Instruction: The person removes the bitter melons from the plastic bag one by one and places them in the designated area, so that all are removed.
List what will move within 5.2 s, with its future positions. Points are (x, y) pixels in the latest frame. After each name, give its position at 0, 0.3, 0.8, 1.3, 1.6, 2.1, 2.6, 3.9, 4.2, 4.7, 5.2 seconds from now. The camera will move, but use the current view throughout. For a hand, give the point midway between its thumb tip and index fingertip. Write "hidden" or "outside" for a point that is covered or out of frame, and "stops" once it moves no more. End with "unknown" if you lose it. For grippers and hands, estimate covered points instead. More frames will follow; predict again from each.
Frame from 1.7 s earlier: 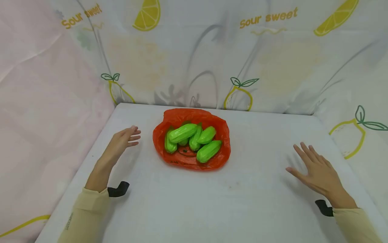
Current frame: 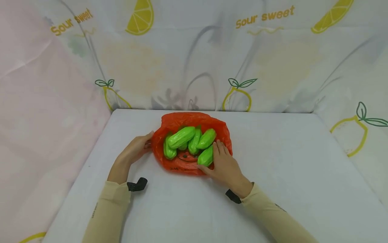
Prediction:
green bitter melon: (207, 156) (207, 156) (209, 155) (209, 155) (210, 152) (212, 149) (220, 141) (245, 134) (243, 139) stops
right hand: (202, 156) (202, 155) (203, 154) (204, 153) (204, 151) (205, 148) (214, 139) (242, 134) (239, 138) stops

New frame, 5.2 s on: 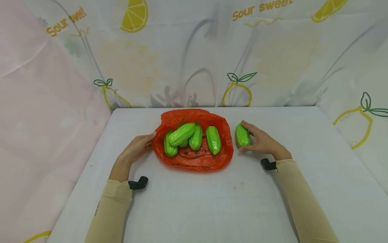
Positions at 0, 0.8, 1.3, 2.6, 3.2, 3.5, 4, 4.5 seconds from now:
green bitter melon: (213, 140) (213, 140) (213, 140) (212, 140) (211, 143) (210, 146) (210, 148) (213, 143)
right hand: (238, 137) (238, 135) (233, 135) (210, 149) (208, 149) stops

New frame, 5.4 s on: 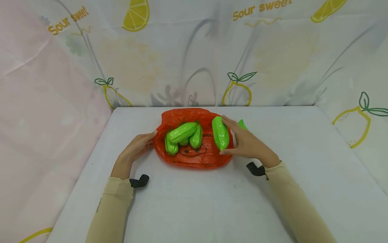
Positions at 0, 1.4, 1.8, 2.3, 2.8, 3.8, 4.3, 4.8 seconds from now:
green bitter melon: (221, 133) (263, 135) (262, 136) (263, 137) (263, 136) (260, 135) stops
right hand: (218, 136) (262, 134) (262, 136) (262, 136) (261, 136) (233, 131) (195, 152) (194, 155)

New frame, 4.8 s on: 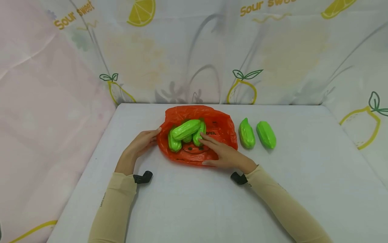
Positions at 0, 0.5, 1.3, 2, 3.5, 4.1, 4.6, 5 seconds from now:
green bitter melon: (199, 135) (198, 133) (198, 138) (201, 143) (256, 110) (289, 120) (292, 131) (290, 134)
right hand: (197, 152) (196, 148) (196, 141) (195, 143) (252, 111) (287, 120) (289, 129) (287, 132)

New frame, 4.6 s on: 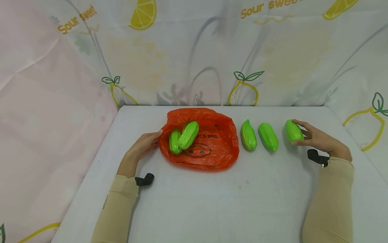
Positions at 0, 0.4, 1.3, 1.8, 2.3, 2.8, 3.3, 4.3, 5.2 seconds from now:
right hand: (291, 130) (289, 134) (287, 134) (284, 134) (285, 134) (286, 130) (282, 121) (212, 129) (179, 135)

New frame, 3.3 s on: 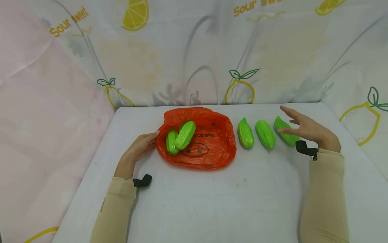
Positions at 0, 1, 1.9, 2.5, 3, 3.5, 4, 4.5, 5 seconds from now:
green bitter melon: (186, 135) (186, 135) (184, 137) (191, 139) (190, 139) (188, 138) (185, 137) (187, 136) (196, 127)
right hand: (278, 118) (208, 128) (176, 135) (181, 137) (181, 137) (183, 138) (181, 137) (181, 137) (191, 129)

